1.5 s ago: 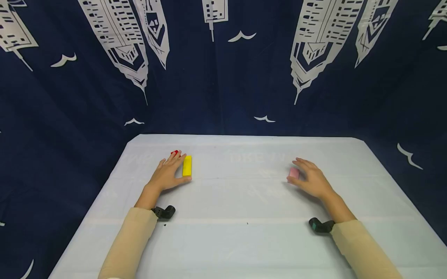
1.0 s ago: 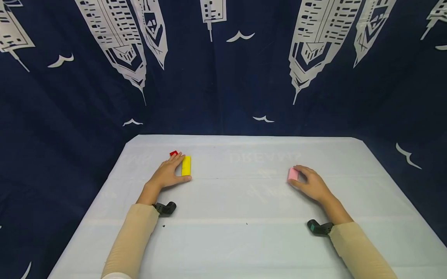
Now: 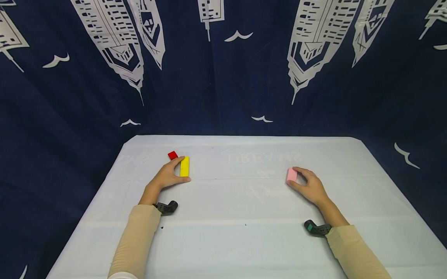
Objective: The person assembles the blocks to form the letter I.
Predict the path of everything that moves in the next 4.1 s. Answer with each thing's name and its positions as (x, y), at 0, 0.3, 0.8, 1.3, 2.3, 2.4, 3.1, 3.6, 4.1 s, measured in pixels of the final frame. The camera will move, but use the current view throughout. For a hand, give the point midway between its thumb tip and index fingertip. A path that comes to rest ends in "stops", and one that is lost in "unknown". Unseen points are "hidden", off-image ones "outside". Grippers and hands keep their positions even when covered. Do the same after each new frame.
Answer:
long yellow block: (185, 167) (185, 167) (185, 166) (184, 166) (196, 164) (196, 164) (204, 164) (209, 166) hidden
left hand: (192, 167) (192, 168) (192, 168) (192, 167) (202, 165) (204, 165) (211, 166) (217, 167) unknown

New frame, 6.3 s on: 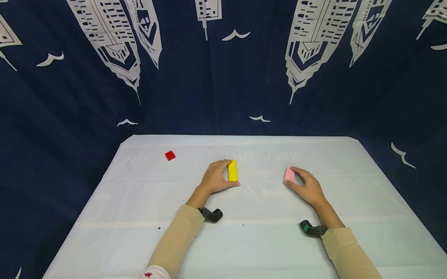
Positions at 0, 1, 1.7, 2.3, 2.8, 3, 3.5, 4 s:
pink rectangular block: hidden (289, 176) (290, 175) (282, 173) (275, 174) (270, 175) (265, 177) (256, 179)

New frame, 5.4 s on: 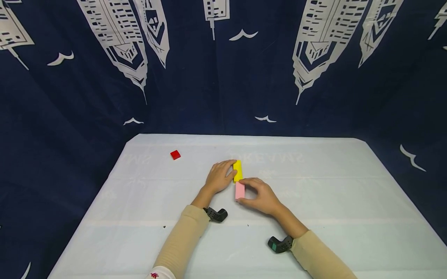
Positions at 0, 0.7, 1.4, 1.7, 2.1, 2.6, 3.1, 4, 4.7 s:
right hand: (243, 192) (241, 194) (242, 194) (241, 193) (242, 192) (242, 192) (242, 190) (244, 179) (244, 179)

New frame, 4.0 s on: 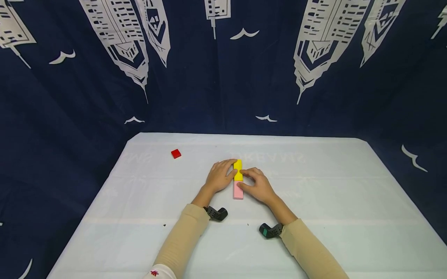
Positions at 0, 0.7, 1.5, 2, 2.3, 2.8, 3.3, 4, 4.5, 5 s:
left hand: (241, 165) (241, 165) (240, 163) (232, 156) (222, 151) (202, 153) (187, 152) (180, 152) stops

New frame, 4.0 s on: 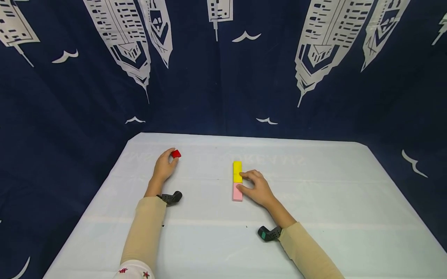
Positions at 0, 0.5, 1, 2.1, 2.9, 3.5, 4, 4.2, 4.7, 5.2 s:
small red cube: (176, 154) (176, 154) (176, 154) (196, 155) (210, 154) (222, 155) (230, 156) (230, 156) (233, 157) (237, 156)
left hand: (180, 153) (180, 153) (180, 153) (201, 154) (215, 154) (228, 154) (235, 156) (236, 156) (239, 156) (241, 155)

